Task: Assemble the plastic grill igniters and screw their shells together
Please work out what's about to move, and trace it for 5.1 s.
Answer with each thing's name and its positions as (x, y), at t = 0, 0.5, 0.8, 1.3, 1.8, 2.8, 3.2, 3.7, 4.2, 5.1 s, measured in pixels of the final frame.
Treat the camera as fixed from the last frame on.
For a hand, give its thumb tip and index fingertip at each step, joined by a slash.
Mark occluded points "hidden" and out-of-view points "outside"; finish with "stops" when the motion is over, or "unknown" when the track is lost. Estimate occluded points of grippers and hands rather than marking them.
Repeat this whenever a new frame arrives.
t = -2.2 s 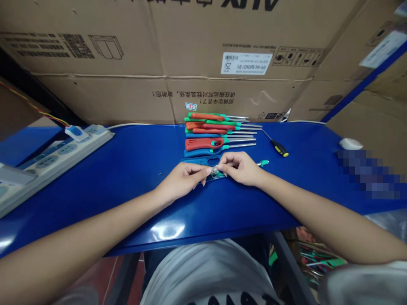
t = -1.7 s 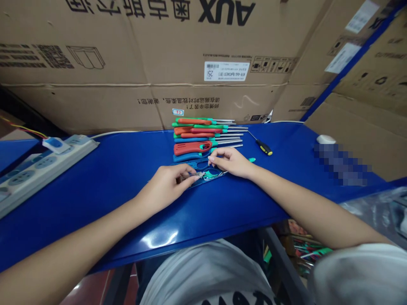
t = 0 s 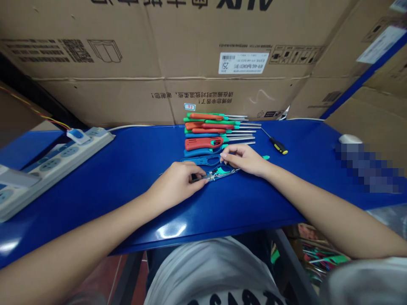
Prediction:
left hand: (207, 181)/(208, 179) (206, 181)/(209, 179) (207, 180)/(211, 180) (209, 180)/(211, 180) (208, 181)/(210, 181) (208, 181)/(207, 181) (208, 180)/(207, 182) (208, 180)/(208, 174) (212, 188)/(224, 180) (206, 183)/(224, 179)
right hand: (219, 155)/(223, 162) (218, 157)/(222, 164) (215, 169)/(220, 169) (213, 174)/(217, 173) (214, 175)/(217, 174) (217, 175)/(215, 172) (216, 176)/(215, 173) (229, 174)/(224, 172) (231, 174)/(228, 174) (235, 172)/(231, 176)

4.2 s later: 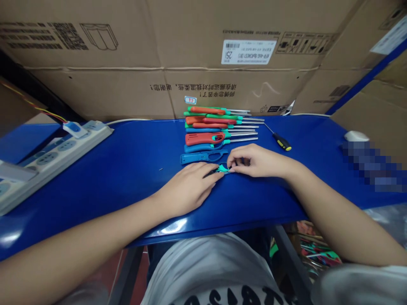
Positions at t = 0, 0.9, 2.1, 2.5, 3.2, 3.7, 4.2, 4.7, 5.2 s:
blue plastic shell half: (202, 157) (202, 157) (202, 157) (219, 154) (215, 155) (215, 168) stops
left hand: (213, 184)/(225, 176) (207, 179)/(225, 175) (206, 177)/(222, 174) (209, 174)/(219, 167) (204, 165)/(207, 155) (206, 175)/(210, 166) stops
right hand: (233, 170)/(229, 171) (237, 168)/(232, 172) (227, 158)/(219, 160) (233, 154)/(232, 153) (228, 162)/(221, 147) (227, 176)/(222, 163) (226, 178)/(221, 164) (226, 176)/(219, 165) (226, 176)/(216, 165)

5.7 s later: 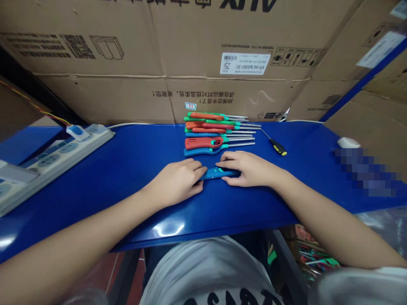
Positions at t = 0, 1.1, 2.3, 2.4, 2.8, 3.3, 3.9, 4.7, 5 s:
blue igniter body with metal tube: (216, 174) (216, 160) (215, 162) (216, 163) (220, 170) (212, 155) (210, 163) (213, 172) (213, 165)
blue plastic shell half: (213, 173) (212, 160) (211, 163) (211, 164) (216, 170) (209, 157) (206, 163) (211, 173) (211, 165)
left hand: (200, 181)/(204, 173) (204, 168)/(208, 153) (203, 170)/(205, 166) (203, 172)/(205, 166) (206, 175)/(215, 167) (201, 166)/(208, 152) (208, 170)/(202, 178) (203, 181)/(204, 173) (204, 176)/(209, 164)
right hand: (224, 179)/(215, 168) (228, 159)/(231, 157) (246, 159)/(243, 152) (253, 157)/(251, 155) (242, 174)/(241, 174) (228, 152)/(224, 150) (225, 160)/(225, 161) (222, 174)/(225, 175) (222, 165)/(225, 166)

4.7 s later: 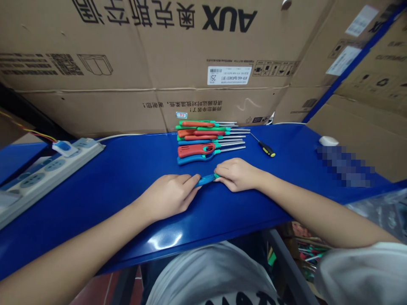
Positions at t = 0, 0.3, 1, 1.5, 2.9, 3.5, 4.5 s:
blue igniter body with metal tube: (207, 179) (207, 171) (215, 175) (218, 176) (234, 177) (235, 177) (225, 180)
blue plastic shell half: (205, 180) (205, 172) (208, 176) (212, 177) hidden hidden (220, 181)
black and yellow screwdriver: (265, 147) (265, 147) (269, 144) (270, 143) (165, 167) (170, 168) (226, 137)
left hand: (198, 188)/(199, 180) (199, 183)/(202, 170) (197, 184)/(200, 174) (199, 187)/(204, 177) (207, 199)/(209, 194) (209, 200)/(211, 193) (207, 182)/(207, 174)
right hand: (216, 179)/(219, 180) (215, 171)/(218, 171) (247, 148)/(254, 142) (272, 149)/(273, 144) (175, 163)/(177, 161) (178, 163)/(179, 161) (231, 118)/(228, 128)

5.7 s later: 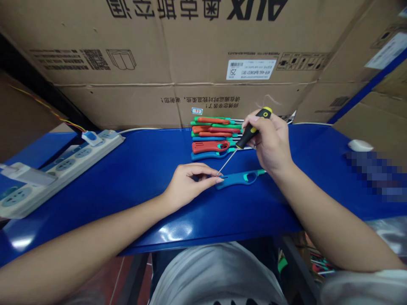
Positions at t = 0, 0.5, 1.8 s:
black and yellow screwdriver: (247, 136) (238, 143) (229, 143)
left hand: (223, 180)/(222, 176) (220, 178)/(219, 177) (221, 193)/(223, 178)
right hand: (253, 106)/(247, 128) (232, 131)/(233, 137) (219, 155)/(222, 123)

